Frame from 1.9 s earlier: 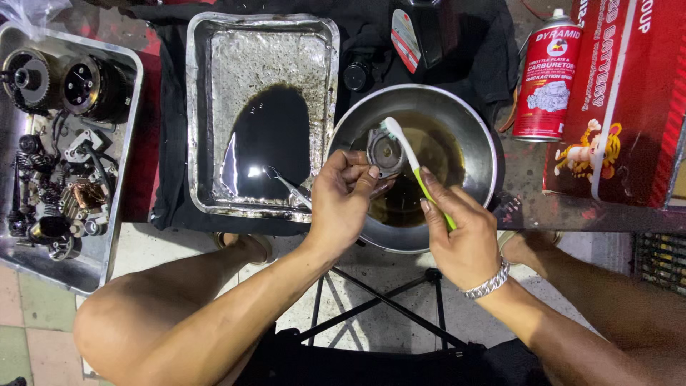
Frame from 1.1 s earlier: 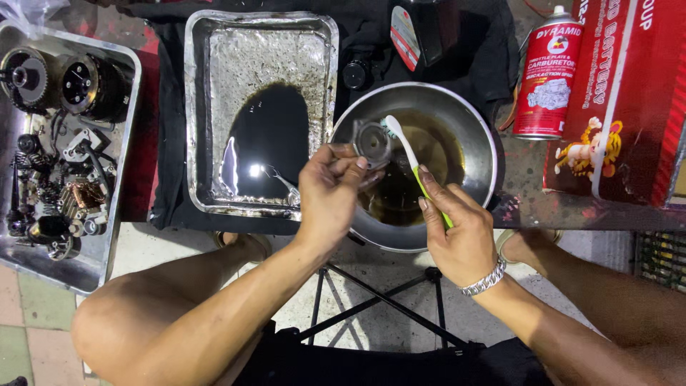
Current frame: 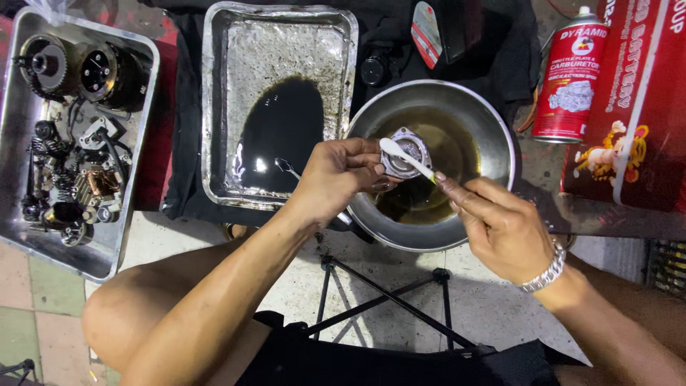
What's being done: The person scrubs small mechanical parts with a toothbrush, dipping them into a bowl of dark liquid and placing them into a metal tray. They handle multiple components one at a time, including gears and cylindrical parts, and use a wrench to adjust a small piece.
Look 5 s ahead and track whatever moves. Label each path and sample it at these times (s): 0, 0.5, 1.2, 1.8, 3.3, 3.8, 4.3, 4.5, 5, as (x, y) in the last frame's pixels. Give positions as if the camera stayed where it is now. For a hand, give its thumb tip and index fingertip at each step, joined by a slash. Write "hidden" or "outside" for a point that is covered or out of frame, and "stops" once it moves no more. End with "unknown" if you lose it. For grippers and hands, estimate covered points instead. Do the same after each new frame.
green and white toothbrush: (433, 175) (436, 180) (440, 170) (440, 172) (441, 175) (457, 179) (462, 174) (450, 177) (437, 182)
round metal flanged cover: (403, 154) (401, 152) (398, 150) (401, 154) (381, 130) (392, 149) (396, 156) (396, 150) (407, 161)
left hand: (382, 167)/(393, 148) (380, 166)/(389, 147) (382, 170)/(388, 145) (381, 171)/(388, 152) (365, 147)/(369, 128) (371, 151)/(380, 143) (382, 164)/(373, 139) (377, 161)/(375, 135) (388, 170)/(388, 147)
right hand: (460, 210)/(443, 183) (461, 207)/(443, 183) (452, 203)/(446, 168) (451, 204)/(445, 169) (451, 209)/(445, 172) (466, 209)/(463, 174) (471, 206)/(471, 170) (459, 210)/(456, 176) (451, 217)/(444, 181)

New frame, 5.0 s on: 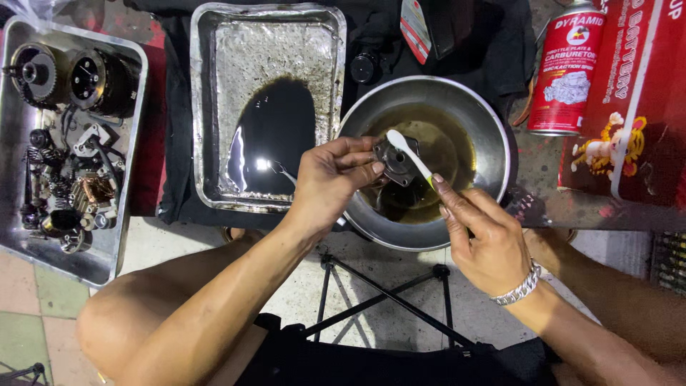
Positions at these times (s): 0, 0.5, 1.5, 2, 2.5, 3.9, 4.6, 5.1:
green and white toothbrush: (429, 177) (422, 187) (429, 182) (414, 191) (418, 187) (448, 155) (454, 159) (468, 143)
round metal flanged cover: (398, 158) (394, 147) (381, 150) (390, 150) (381, 147) (380, 151) (380, 136) (378, 112)
left hand: (379, 167)/(379, 144) (373, 157)/(372, 132) (355, 142)/(360, 134) (363, 144)/(368, 136) (353, 140)/(358, 130) (358, 143)/(360, 131) (367, 145)/(373, 125) (366, 112)/(365, 103)
right hand: (445, 212)/(435, 176) (441, 220)/(427, 186) (448, 216)/(435, 185) (433, 226)/(423, 193) (438, 218)/(422, 187) (463, 187)/(456, 152) (465, 188)/(458, 153) (483, 172)/(475, 142)

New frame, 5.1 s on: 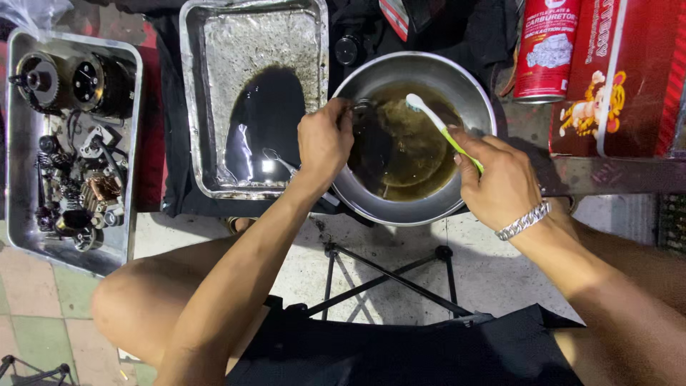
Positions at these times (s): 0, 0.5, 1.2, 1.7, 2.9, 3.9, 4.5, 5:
green and white toothbrush: (446, 131) (465, 120) (485, 106) (485, 102) (448, 110) (454, 101) (454, 107) (453, 107)
round metal flanged cover: (360, 109) (420, 132) (416, 112) (427, 182) (417, 153) stops
left hand: (348, 111)/(347, 102) (402, 128)/(400, 119) (396, 105)/(397, 97) (412, 172)/(413, 163) (396, 159)/(393, 144) (393, 162)/(395, 146) (394, 167)/(395, 151) (392, 171)/(395, 155)
right hand: (462, 158)/(452, 129) (479, 151)/(470, 117) (494, 135)/(491, 100) (498, 134)/(491, 98) (442, 153)/(447, 147) (444, 144)/(446, 139) (442, 151)/(444, 146) (442, 153)/(444, 148)

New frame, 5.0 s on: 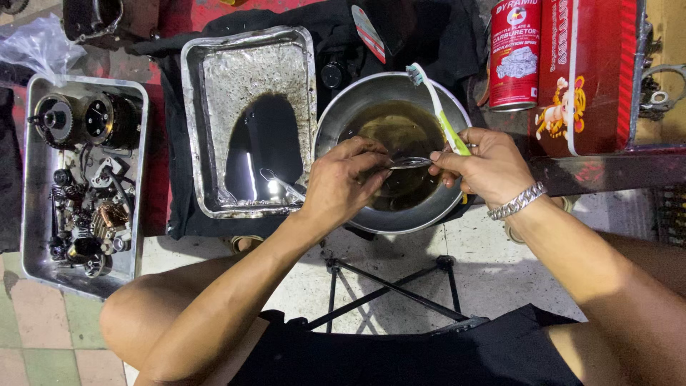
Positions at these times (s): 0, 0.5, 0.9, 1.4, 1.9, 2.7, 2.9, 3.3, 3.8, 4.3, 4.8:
green and white toothbrush: (441, 114) (444, 119) (456, 102) (436, 119) (426, 121) (421, 145) (420, 151) (418, 162) (394, 157) (365, 156) (224, 199)
round metal flanged cover: (408, 163) (408, 155) (379, 146) (372, 155) (347, 148) outside outside hidden hidden hidden hidden
left hand: (385, 176)/(387, 161) (385, 162)/(386, 154) (359, 150)/(359, 131) (357, 153)/(357, 135) (338, 144)/(339, 127) outside outside (401, 96)/(393, 84) (297, 158)/(294, 149) (259, 158)/(253, 150) (133, 231)/(132, 222)
right hand: (432, 158)/(436, 153) (428, 168)/(440, 159) (442, 142)/(445, 143) (434, 150)/(439, 150) (428, 154)/(437, 153) (410, 197)/(414, 175) (417, 198)/(416, 180) (436, 184)/(449, 164) (411, 178)/(422, 168) (381, 174)/(386, 172) (252, 209)/(256, 207)

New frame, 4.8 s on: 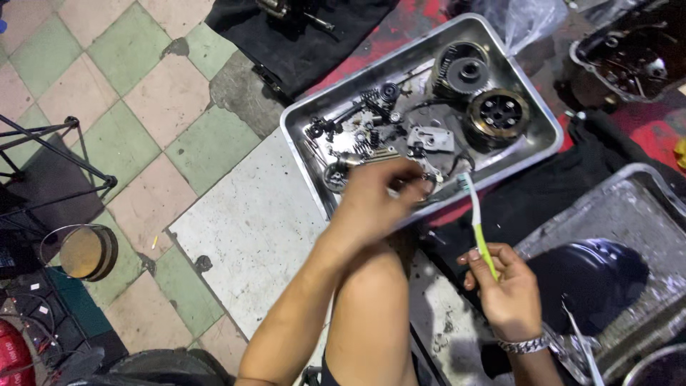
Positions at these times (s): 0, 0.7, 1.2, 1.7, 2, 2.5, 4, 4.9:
green and white toothbrush: (479, 232) (459, 239) (613, 366) outside outside outside stops
dark cylindrical metal shaft: hidden hidden (497, 189) outside outside outside outside outside
left hand: (428, 188)/(424, 174) (393, 122)/(393, 120) (488, 173)/(494, 160) outside outside/(678, 381) outside outside outside
right hand: (471, 255)/(470, 253) (454, 261)/(453, 263) outside outside outside outside outside outside

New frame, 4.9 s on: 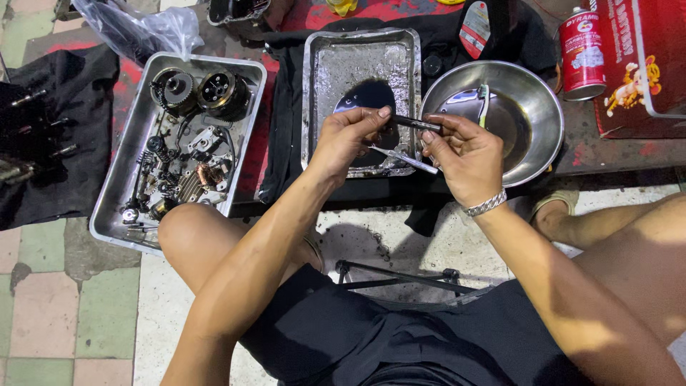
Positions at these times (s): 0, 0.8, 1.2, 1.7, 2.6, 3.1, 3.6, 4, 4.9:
dark cylindrical metal shaft: (413, 123) (416, 127) (408, 127) (384, 145) (354, 138) (352, 140) (359, 133) (351, 135) (352, 129)
dirty grey-white toothbrush: (405, 159) (405, 159) (405, 159) (399, 160) (385, 133) (370, 147) (376, 135) (368, 141) (379, 151)
left hand: (385, 111)/(387, 125) (389, 123)/(393, 118) (391, 133)/(393, 114) (387, 137)/(384, 143) (350, 150)/(351, 149) (350, 138)/(354, 138) (355, 141)/(359, 141) (350, 136)/(357, 136) (347, 138)/(349, 138)
right hand: (425, 137)/(427, 118) (427, 140)/(431, 123) (426, 140)/(428, 129) (399, 157)/(400, 153) (392, 149)/(390, 132) (386, 170)/(377, 150) (386, 154)/(381, 134) (379, 159)/(374, 139) (389, 165)/(383, 151)

